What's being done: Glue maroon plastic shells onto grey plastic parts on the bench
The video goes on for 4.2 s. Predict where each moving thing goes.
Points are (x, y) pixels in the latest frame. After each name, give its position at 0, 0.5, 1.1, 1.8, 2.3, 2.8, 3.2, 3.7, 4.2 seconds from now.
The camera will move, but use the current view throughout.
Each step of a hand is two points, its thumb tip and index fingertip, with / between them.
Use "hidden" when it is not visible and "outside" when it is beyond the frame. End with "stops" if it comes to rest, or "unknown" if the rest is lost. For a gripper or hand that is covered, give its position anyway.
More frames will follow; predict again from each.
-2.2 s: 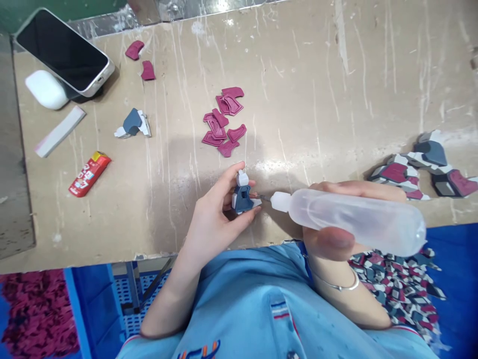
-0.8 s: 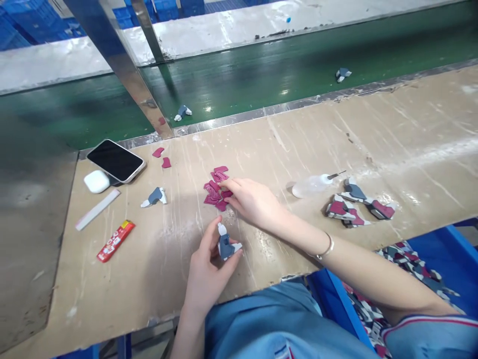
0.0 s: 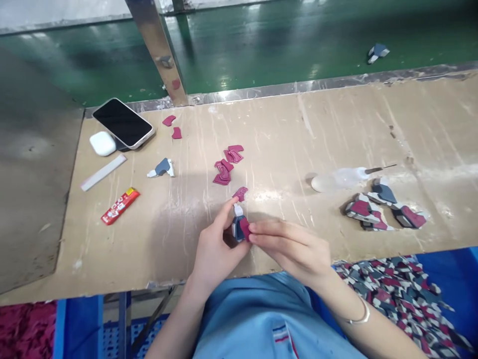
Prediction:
grey and white plastic part: (239, 225) (236, 223) (240, 227) (249, 223) (256, 224) (257, 225) (257, 223) (263, 241) (259, 239)
maroon plastic shell: (245, 229) (239, 226) (236, 227) (245, 225) (249, 233) (251, 234) (253, 230) (257, 242) (254, 242)
left hand: (247, 236)/(239, 198) (244, 239)/(238, 198) (246, 229)/(243, 201) (242, 224)/(246, 213) (257, 236)/(244, 208) (259, 233)/(251, 223) (253, 225)/(246, 225) (272, 252)/(269, 257) (273, 251)/(264, 256)
right hand: (259, 242)/(243, 241) (249, 237)/(233, 237) (250, 238)/(264, 238) (258, 237)/(274, 241) (254, 232)/(249, 219) (250, 229)/(253, 221) (255, 229)/(252, 218) (260, 235)/(254, 236) (265, 233)/(251, 240)

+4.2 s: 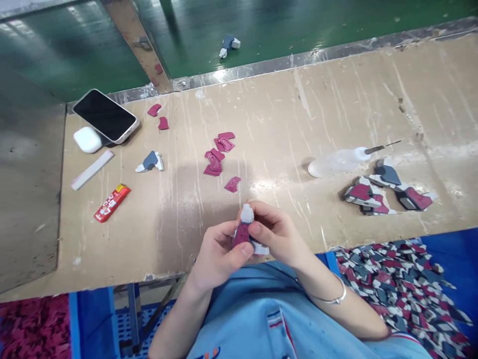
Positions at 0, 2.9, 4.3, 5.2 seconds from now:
translucent glue bottle: (339, 162) (339, 162) (339, 162) (309, 179)
grey and white plastic part: (248, 231) (323, 201) (380, 206) (373, 213)
grey and white plastic part: (229, 45) (180, 207) (238, 230) (240, 219)
maroon plastic shell: (242, 234) (318, 202) hidden (377, 213)
left hand: (260, 243)/(256, 247) (170, 211)/(147, 206) (230, 237)/(215, 217) (245, 226)/(227, 200)
right hand: (248, 226)/(241, 231) (321, 214)/(323, 170) (370, 202)/(374, 191) (340, 160)/(295, 178)

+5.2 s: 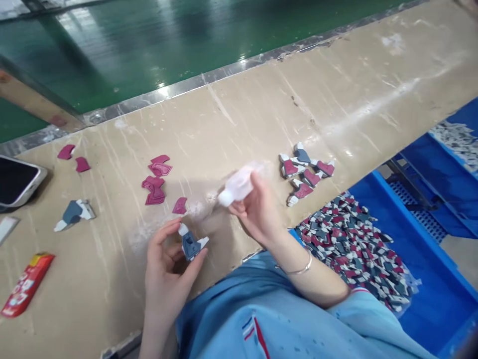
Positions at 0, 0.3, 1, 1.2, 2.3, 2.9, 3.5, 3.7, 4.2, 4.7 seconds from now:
translucent glue bottle: (240, 184) (247, 224) (245, 237) (242, 245) (255, 250) (246, 243) (252, 182) (243, 175) stops
grey and white plastic part: (191, 243) (197, 242) (196, 244) (194, 244) (196, 245) (196, 245) (194, 248) (175, 252) (172, 250) (190, 246)
maroon plastic shell: (180, 205) (180, 205) (180, 205) (180, 205) (180, 205) (180, 205) (180, 205) (180, 205) (181, 215) (183, 250)
left hand: (203, 246)/(179, 226) (210, 248)/(185, 225) (210, 250)/(186, 226) (209, 251)/(185, 227) (209, 253)/(187, 228) (210, 251)/(188, 227) (205, 253)/(182, 231) (189, 254)/(162, 237) (185, 253)/(159, 234) (201, 255)/(182, 228)
right hand: (251, 165)/(232, 186) (235, 239)/(229, 215) (227, 255)/(226, 224) (222, 265)/(220, 231) (236, 271)/(231, 236) (226, 260)/(226, 224) (249, 175)/(234, 199) (253, 166)/(219, 191) (190, 215)/(179, 221) (202, 253)/(186, 266)

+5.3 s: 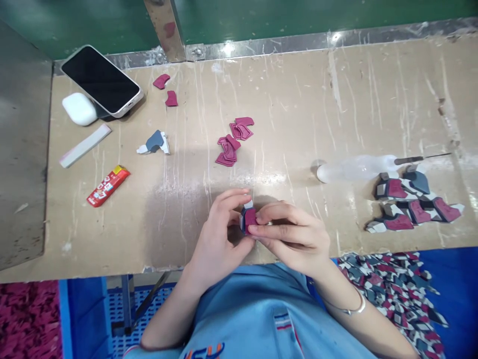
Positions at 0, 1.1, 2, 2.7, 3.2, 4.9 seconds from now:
grey and white plastic part: (247, 218) (245, 215) (238, 221) (262, 218) (261, 215) (372, 204)
maroon plastic shell: (250, 218) (242, 215) (237, 223) (257, 228) (258, 221) (374, 204)
left hand: (250, 229)/(253, 201) (253, 224)/(245, 190) (252, 228)/(244, 195) (267, 230)/(255, 203) (264, 219)/(258, 207) (178, 166)/(150, 143)
right hand: (256, 230)/(244, 235) (249, 232)/(261, 217) (249, 235)/(255, 236) (259, 224)/(257, 215) (282, 233)/(260, 210) (470, 205)/(340, 195)

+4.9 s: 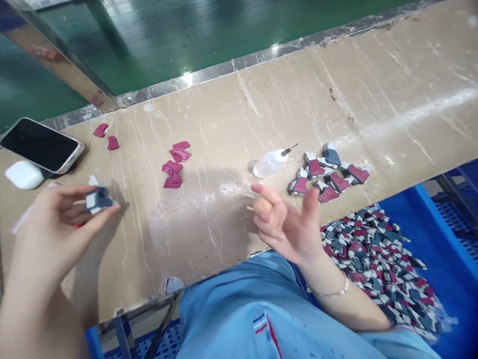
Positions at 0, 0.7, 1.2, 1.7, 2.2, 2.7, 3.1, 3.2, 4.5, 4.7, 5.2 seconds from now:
translucent glue bottle: (270, 164) (253, 220) (247, 226) (244, 232) (245, 240) (246, 237) (246, 234) (246, 234) (259, 160) stops
grey and white plastic part: (99, 198) (198, 228) (197, 229) (197, 229) (197, 228) (197, 228) (198, 230) (198, 230) (194, 235) (195, 234) (193, 231)
maroon plastic shell: hidden hidden (174, 169) (174, 169) (174, 169) (174, 169) (174, 169) (174, 169) (175, 175) (182, 179) (191, 231)
left hand: (127, 205)/(94, 192) (213, 235)/(197, 200) (211, 235)/(200, 200) (211, 236)/(201, 200) (209, 238)/(201, 201) (211, 237)/(201, 200) (212, 237)/(201, 201) (212, 237)/(201, 201) (210, 240)/(198, 204) stops
right hand: (319, 181)/(252, 194) (232, 242)/(237, 209) (218, 245)/(226, 219) (218, 244)/(224, 221) (219, 261)/(222, 233) unknown

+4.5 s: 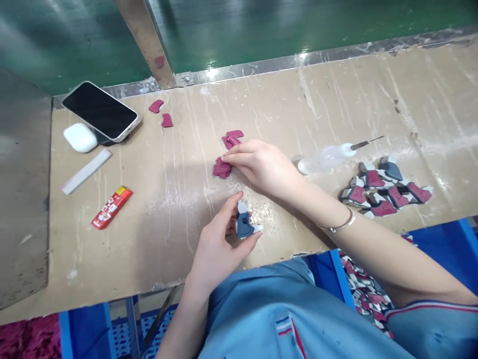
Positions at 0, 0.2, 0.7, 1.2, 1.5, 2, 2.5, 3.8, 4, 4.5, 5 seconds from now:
grey and white plastic part: (245, 223) (247, 222) (244, 219) (244, 222) (242, 220) (242, 216) (248, 219) (251, 210) (251, 210) (253, 208) (259, 212)
maroon plastic shell: (224, 160) (243, 164) (259, 217) (263, 221) (250, 218) (247, 216) (246, 221) (250, 211) (251, 211) (252, 210) (261, 216)
left hand: (258, 231)/(246, 193) (258, 230)/(245, 192) (258, 228)/(243, 190) (257, 230)/(242, 189) (253, 229)/(242, 191) (255, 235)/(244, 190) (257, 228)/(248, 188) (252, 216)/(242, 203) (254, 214)/(241, 209) (248, 217)/(247, 204) (256, 225)/(255, 206)
right hand: (236, 158)/(219, 161) (247, 168)/(233, 165) (272, 224)/(257, 217) (269, 234)/(262, 228) (261, 237)/(242, 237) (256, 238)/(237, 237) (261, 235)/(259, 221) (261, 222)/(254, 220) (262, 222)/(255, 219) (261, 222)/(256, 221) (262, 218)/(262, 205)

